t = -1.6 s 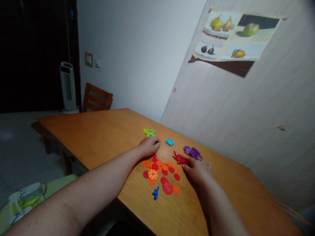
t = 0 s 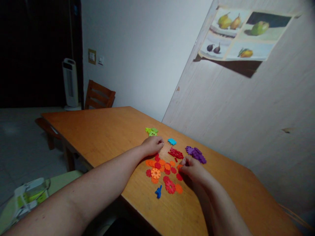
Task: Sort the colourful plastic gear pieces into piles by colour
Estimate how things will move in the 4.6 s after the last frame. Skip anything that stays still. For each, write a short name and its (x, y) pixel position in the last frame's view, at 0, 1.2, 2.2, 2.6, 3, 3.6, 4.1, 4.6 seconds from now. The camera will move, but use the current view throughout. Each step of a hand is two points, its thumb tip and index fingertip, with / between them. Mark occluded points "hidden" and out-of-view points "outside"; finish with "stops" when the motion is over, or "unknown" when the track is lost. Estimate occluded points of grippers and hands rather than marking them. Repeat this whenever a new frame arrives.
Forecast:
small orange gear: (172, 164) (172, 164) (172, 164) (173, 163) (180, 160) (199, 164) hidden hidden
left hand: (162, 145)/(162, 146) (162, 144)/(162, 146) (163, 145)/(162, 147) (162, 145)/(162, 147) (162, 145)/(162, 147) (162, 145)/(162, 146) (159, 139)/(159, 141) (157, 138)/(157, 141)
right hand: (181, 169)/(184, 166) (185, 170)/(187, 170) (173, 167)/(175, 166) (174, 164)/(178, 162) (182, 160)/(184, 159) (201, 161)/(203, 163) (185, 173)/(187, 172) (183, 193)/(186, 189)

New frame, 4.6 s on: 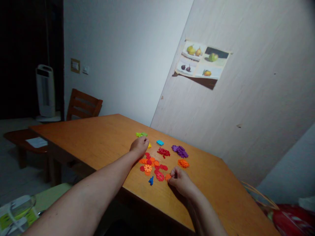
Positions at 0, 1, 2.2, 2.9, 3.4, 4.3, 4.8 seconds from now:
large red gear: (160, 177) (159, 174) (161, 153) (158, 154) stops
left hand: (147, 141)/(148, 143) (141, 149)/(141, 152) stops
right hand: (171, 180)/(173, 177) (160, 178)/(165, 179) (164, 154)/(169, 155) (167, 170)/(168, 169) (170, 168)/(174, 168) (167, 162)/(171, 161) (165, 170)/(167, 168)

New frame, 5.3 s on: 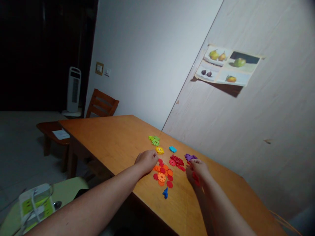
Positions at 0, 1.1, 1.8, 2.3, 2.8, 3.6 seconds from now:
orange plastic disc: hidden hidden hidden (171, 171) (170, 170) (191, 175)
right hand: (189, 163)/(190, 164) (183, 164)/(185, 166) (171, 173)/(174, 172) unknown

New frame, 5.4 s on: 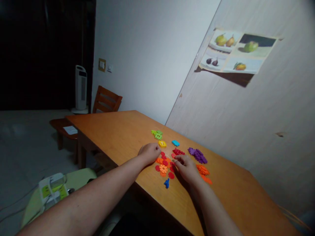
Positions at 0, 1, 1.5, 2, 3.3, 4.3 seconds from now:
red plastic disc: (172, 164) (172, 164) (173, 164) (182, 160) (185, 161) (185, 161)
right hand: (175, 161)/(174, 161) (178, 159)/(180, 162) (172, 165)/(176, 165) (183, 159)/(186, 161) (172, 179)/(175, 174) (173, 171)/(178, 173)

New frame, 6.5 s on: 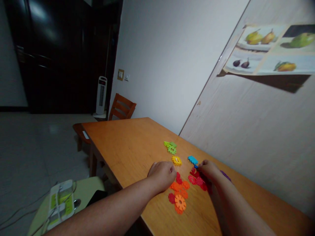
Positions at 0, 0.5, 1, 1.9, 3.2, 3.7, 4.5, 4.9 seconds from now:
red plastic disc: (179, 181) (179, 181) (179, 181) (179, 181) (189, 179) hidden hidden hidden
left hand: (173, 172)/(172, 176) (173, 172)/(172, 175) (173, 171)/(172, 174) (173, 171)/(172, 174) (189, 175)/(184, 172) (176, 175)/(175, 171) (187, 184)/(185, 181) (190, 190)/(190, 185)
right hand: (198, 169)/(201, 169) (195, 168)/(197, 172) (208, 174)/(208, 178) (202, 179)/(200, 183) (270, 224)/(259, 226) (268, 224)/(258, 226) stops

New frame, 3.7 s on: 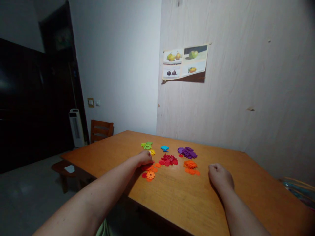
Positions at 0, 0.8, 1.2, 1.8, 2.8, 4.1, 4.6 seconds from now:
orange plastic disc: (158, 165) hidden hidden hidden (175, 166) (196, 171) hidden
left hand: (153, 164)/(151, 161) (160, 167)/(158, 165) (162, 169)/(161, 165) (165, 159)/(164, 159) (174, 167)/(173, 164) (201, 176)/(195, 166) (154, 171)/(153, 169)

